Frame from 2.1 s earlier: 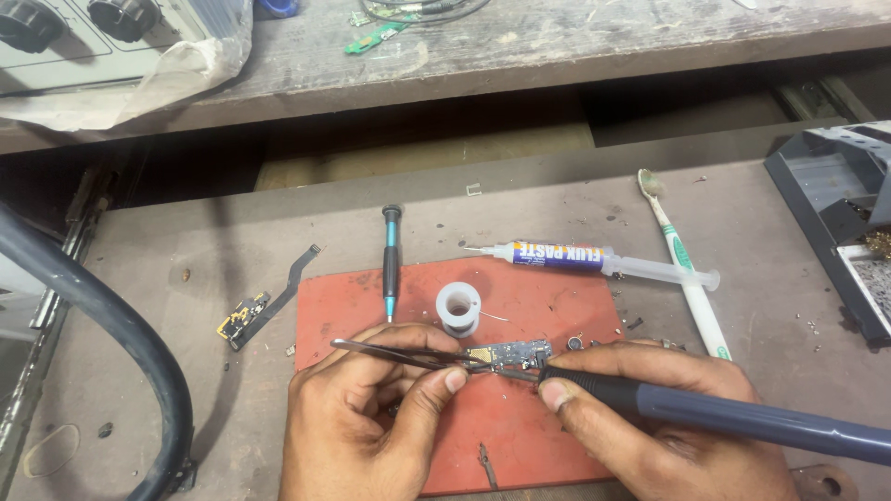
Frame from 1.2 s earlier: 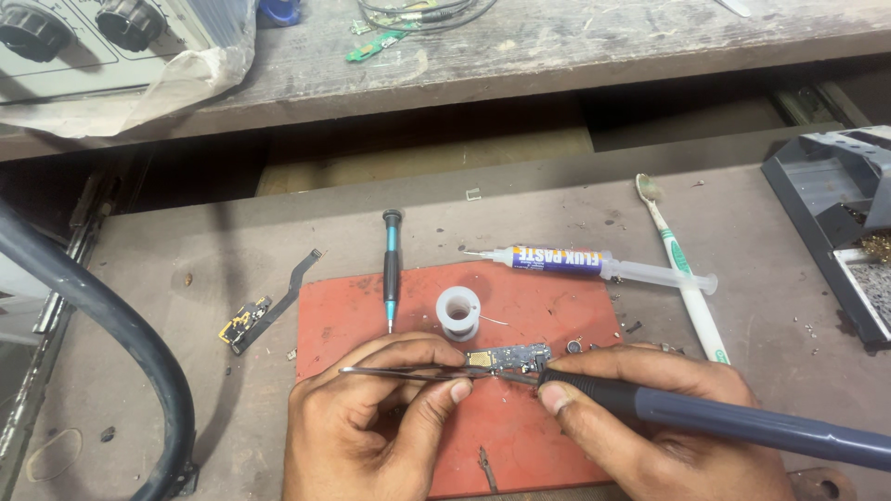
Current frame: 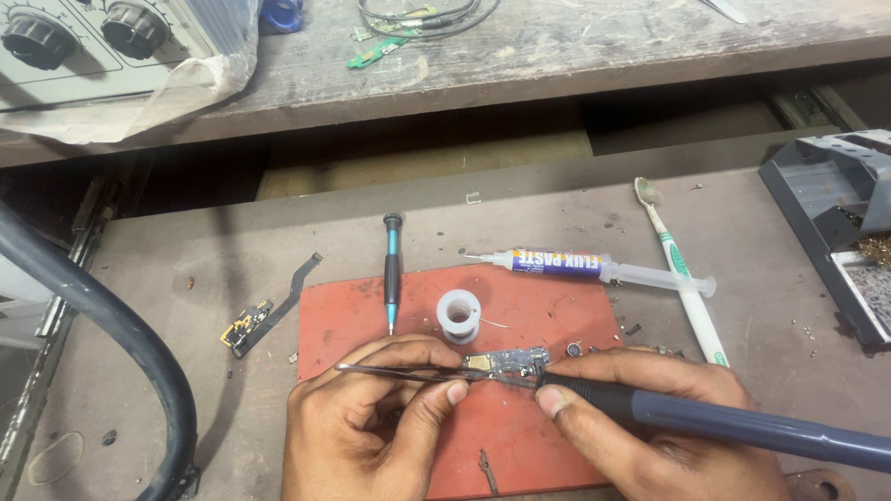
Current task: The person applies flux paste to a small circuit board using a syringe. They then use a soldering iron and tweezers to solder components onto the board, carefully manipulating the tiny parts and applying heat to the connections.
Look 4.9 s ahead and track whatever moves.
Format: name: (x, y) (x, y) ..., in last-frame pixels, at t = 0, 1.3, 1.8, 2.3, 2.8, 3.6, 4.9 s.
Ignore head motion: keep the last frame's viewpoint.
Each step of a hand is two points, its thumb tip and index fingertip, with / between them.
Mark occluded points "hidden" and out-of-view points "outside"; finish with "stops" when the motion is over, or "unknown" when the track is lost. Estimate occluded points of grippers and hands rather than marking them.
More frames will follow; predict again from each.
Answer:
metal tweezers: (409, 373) (290, 401) (276, 399) (294, 406) (300, 404) (307, 397) (266, 381)
blue-handled soldering iron: (670, 413) (644, 428) (594, 422) stops
small black circuit board: hidden (417, 404) (417, 404) (412, 403) (426, 406) (439, 401) (439, 401)
left hand: (447, 384)/(451, 374) (340, 402)/(338, 382) (324, 403)/(317, 376) (342, 417)/(334, 400) (350, 412)/(342, 391) (353, 406)/(348, 386) (318, 384)/(309, 349)
right hand: (559, 407)/(566, 374) (539, 416)/(547, 373) (485, 410)/(494, 369) (486, 408)/(495, 364) (491, 413)/(499, 369) (488, 409)/(497, 371) (483, 408)/(494, 367)

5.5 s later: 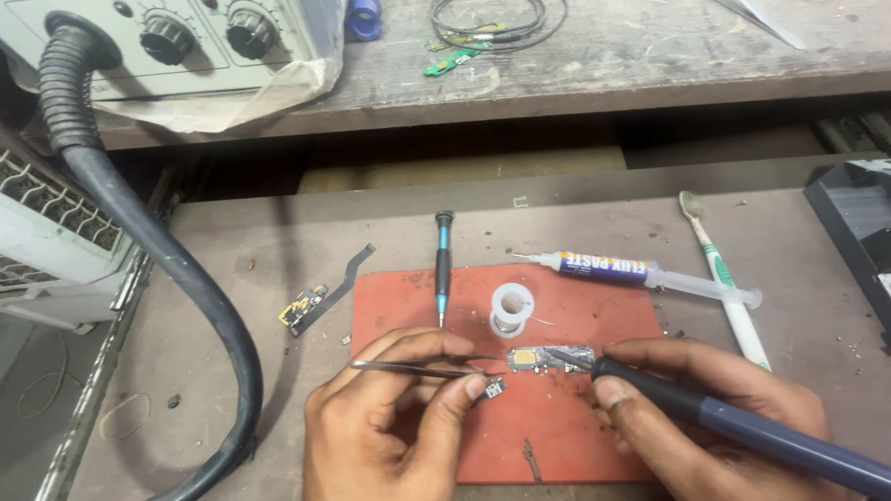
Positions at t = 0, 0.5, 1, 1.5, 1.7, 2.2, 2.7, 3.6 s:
metal tweezers: (422, 367) (433, 349) (440, 361) (440, 363) (447, 363) (443, 367) stops
blue-handled soldering iron: (718, 420) (730, 425) (726, 426) (708, 422) (706, 424) (703, 424) (700, 424) (695, 425)
left hand: (464, 377)/(463, 357) (473, 358)/(472, 334) (481, 370)/(474, 346) (483, 375)/(481, 351) (488, 376)/(486, 359) (481, 381)/(480, 359) (483, 384)/(479, 365) (484, 382)/(483, 373)
right hand: (613, 396)/(620, 361) (623, 402)/(630, 369) (618, 403)/(624, 368) (600, 399)/(604, 372) (601, 403)/(607, 372) (598, 407)/(600, 378) (594, 410)/(598, 379) (586, 410)/(586, 385)

